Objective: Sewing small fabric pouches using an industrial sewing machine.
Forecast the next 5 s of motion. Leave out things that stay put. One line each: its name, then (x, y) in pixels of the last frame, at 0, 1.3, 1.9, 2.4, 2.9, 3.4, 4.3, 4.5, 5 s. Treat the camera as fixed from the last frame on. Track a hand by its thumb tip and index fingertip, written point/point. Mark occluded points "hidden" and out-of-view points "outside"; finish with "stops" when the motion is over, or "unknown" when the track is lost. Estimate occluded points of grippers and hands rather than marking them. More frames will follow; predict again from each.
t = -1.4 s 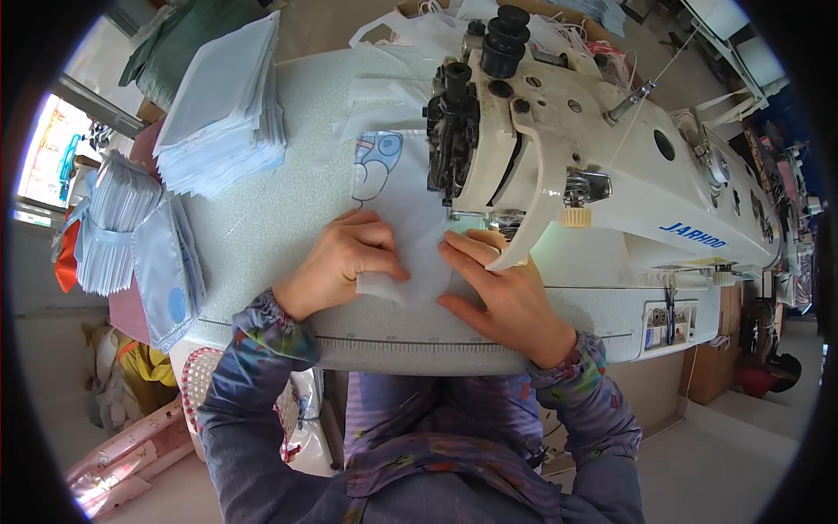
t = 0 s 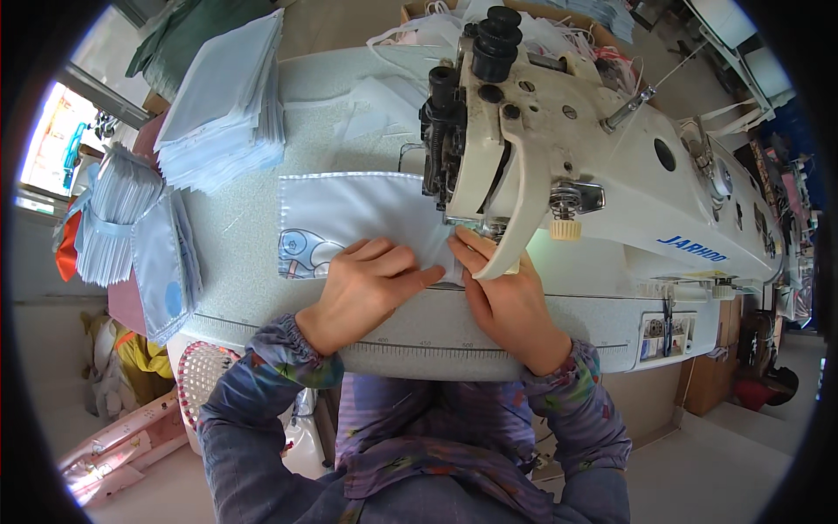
light blue pouch with cartoon print: (367, 225) (372, 155) (114, 252) (136, 276) stops
plain light blue satin pouch: (223, 79) (223, 79) (223, 79) (223, 79) (223, 79) (228, 72) (301, 197) (335, 259) (338, 260)
left hand: (406, 291)/(439, 271) (296, 188)/(300, 168) (147, 316)/(122, 309) (214, 314)/(196, 304) (200, 306)/(193, 294) (211, 138)/(203, 99) (302, 281)/(304, 242) (381, 357)/(377, 309) outside
right hand: (470, 277)/(452, 243) (527, 181)/(531, 174) (563, 155)/(568, 144) (581, 280)/(584, 250) (526, 305)/(523, 279) (500, 312)/(497, 295) (510, 316)/(505, 301) (506, 329)/(500, 316) (527, 350)/(523, 339)

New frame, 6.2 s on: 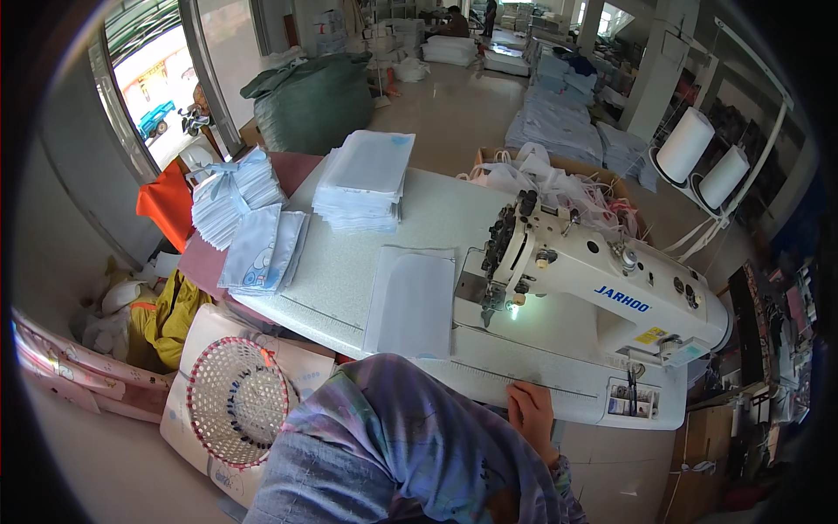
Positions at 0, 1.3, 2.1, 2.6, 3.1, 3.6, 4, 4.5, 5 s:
plain light blue satin pouch: (411, 303) (414, 302) (416, 317) (413, 320) stops
left hand: outside (426, 321)/(431, 303) (416, 324)/(422, 301) (438, 277)/(432, 269) (437, 275)/(426, 264) (437, 278)/(426, 271) (436, 274)/(427, 270) (442, 293)/(443, 282) (443, 305)/(448, 281)
right hand: (511, 399)/(510, 389) (473, 397)/(475, 373) (443, 351)/(456, 321) (438, 353)/(447, 330) (436, 353)/(443, 333) (436, 358)/(439, 347) (439, 354)/(439, 346) (441, 360)/(445, 340) (436, 337)/(451, 307)

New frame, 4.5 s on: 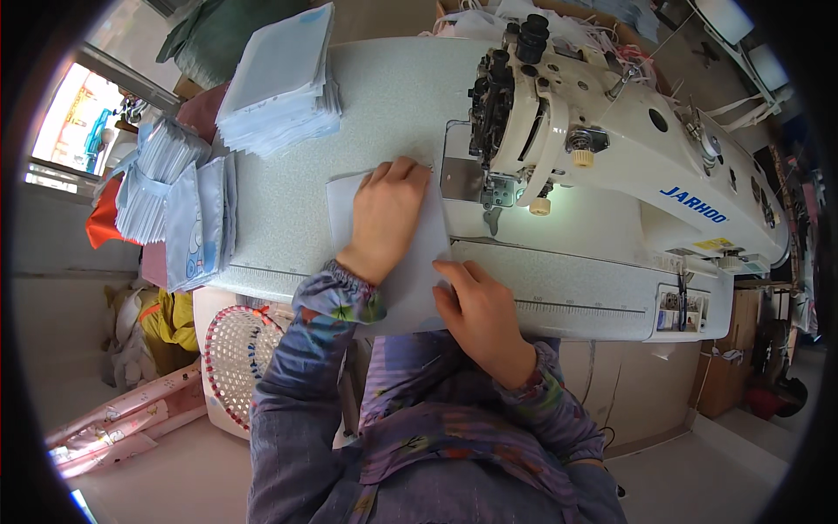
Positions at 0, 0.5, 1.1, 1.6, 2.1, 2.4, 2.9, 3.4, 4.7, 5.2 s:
plain light blue satin pouch: (392, 249) (387, 248) (430, 262) (430, 259) (432, 252) (433, 251) (433, 252) (434, 200) (410, 163) (414, 231)
left hand: (425, 191)/(423, 176) (429, 209)/(428, 175) (479, 234)/(490, 195) (480, 227)/(487, 195) (448, 304)/(454, 289) (449, 335)/(473, 311) (443, 343)/(472, 322) (445, 284)/(472, 263) (451, 196)/(465, 170) (450, 260)/(473, 247)
right hand: (443, 287)/(441, 261) (428, 261)/(441, 211) (469, 295)/(479, 253) (473, 304)/(472, 278) (475, 340)/(487, 290) (479, 340)/(492, 295) (490, 244)/(494, 206) (492, 246)/(494, 208) (508, 237)/(500, 206) (517, 248)/(496, 223)

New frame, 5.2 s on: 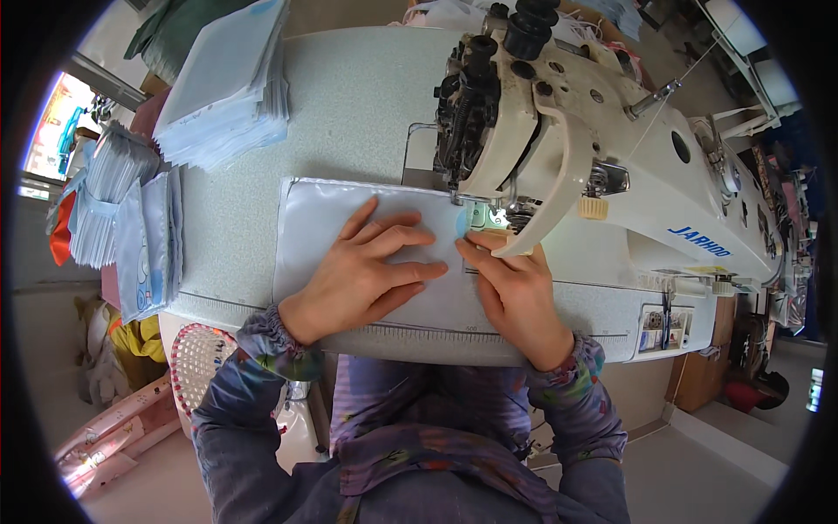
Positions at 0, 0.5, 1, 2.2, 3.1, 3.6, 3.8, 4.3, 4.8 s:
plain light blue satin pouch: (371, 254) (372, 200) (371, 167) (412, 243) (407, 190) (382, 170) (367, 200) (364, 181) (367, 146)
left hand: (412, 286)/(438, 271) (402, 234)/(438, 235) (404, 194)/(440, 198) (382, 253)/(394, 227) (385, 265)/(403, 255) (394, 240)/(424, 232) (409, 257)/(439, 241) (414, 239)/(440, 223) (349, 175)/(365, 156)
right hand: (488, 270)/(464, 244) (488, 264)/(463, 235) (486, 258)/(463, 229) (458, 270)/(461, 235) (449, 278)/(453, 231) (457, 265)/(453, 226) (471, 256)/(458, 226) (484, 254)/(461, 229) (490, 248)/(474, 217)

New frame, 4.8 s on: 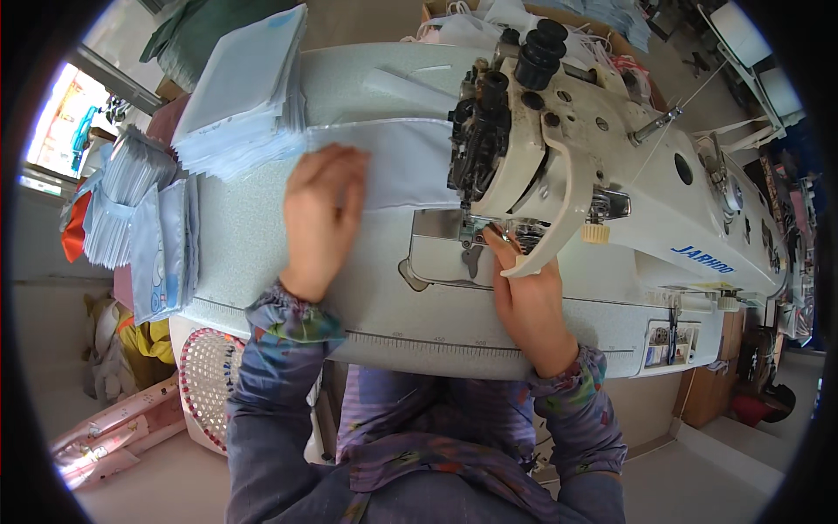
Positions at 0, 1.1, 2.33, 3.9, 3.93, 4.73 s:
plain light blue satin pouch: (382, 164) (195, 257) (223, 264) (144, 262) stops
light blue pouch with blue dot: (244, 72) (244, 72) (244, 72) (245, 74) (245, 74) (386, 319)
black thread snips: (673, 335) (668, 325) (345, 278) (664, 334) (664, 336) (665, 343)
left hand: (364, 192)/(380, 174) (149, 329)/(142, 308) (167, 339)/(155, 319) (258, 112)/(260, 89) (256, 110)/(259, 90) (406, 345)/(401, 315)
right hand: (500, 267)/(485, 236) (659, 319)/(671, 310) (375, 276)/(375, 239) (632, 336)/(641, 316) (632, 336)/(641, 316) (442, 343)/(447, 297)

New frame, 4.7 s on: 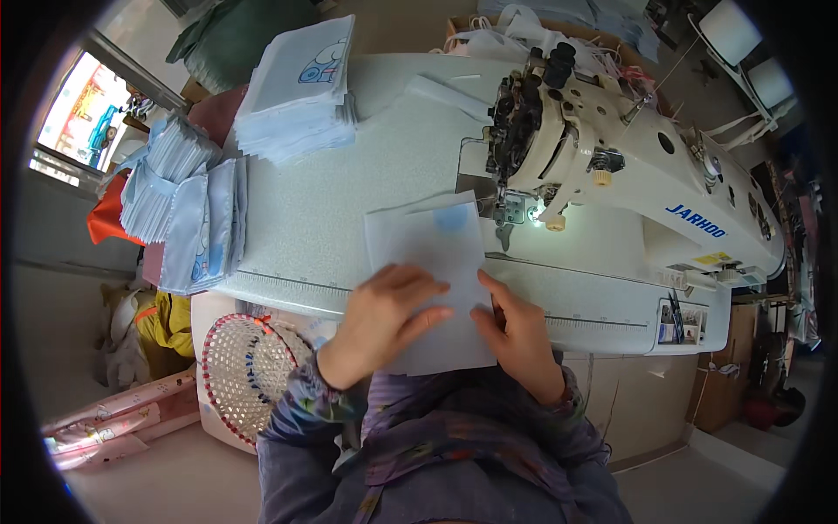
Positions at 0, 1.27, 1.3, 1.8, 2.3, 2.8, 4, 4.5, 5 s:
light blue pouch with blue dot: (429, 283) (449, 284) (450, 282) (444, 273) (446, 259) (445, 260) (447, 215) (449, 163) (447, 143)
left hand: (446, 310)/(442, 282) (488, 252)/(496, 224) (489, 249)/(497, 221) (479, 242)/(489, 218) (460, 312)/(475, 289) (449, 347)/(485, 313) (455, 308)/(485, 286) (458, 236)/(484, 222) (468, 183)/(487, 179)
right hand: (476, 314)/(481, 272) (485, 319)/(494, 282) (486, 316)/(495, 279) (480, 307)/(489, 268) (483, 344)/(502, 295) (565, 192)/(562, 174) (530, 256)/(504, 226) stops

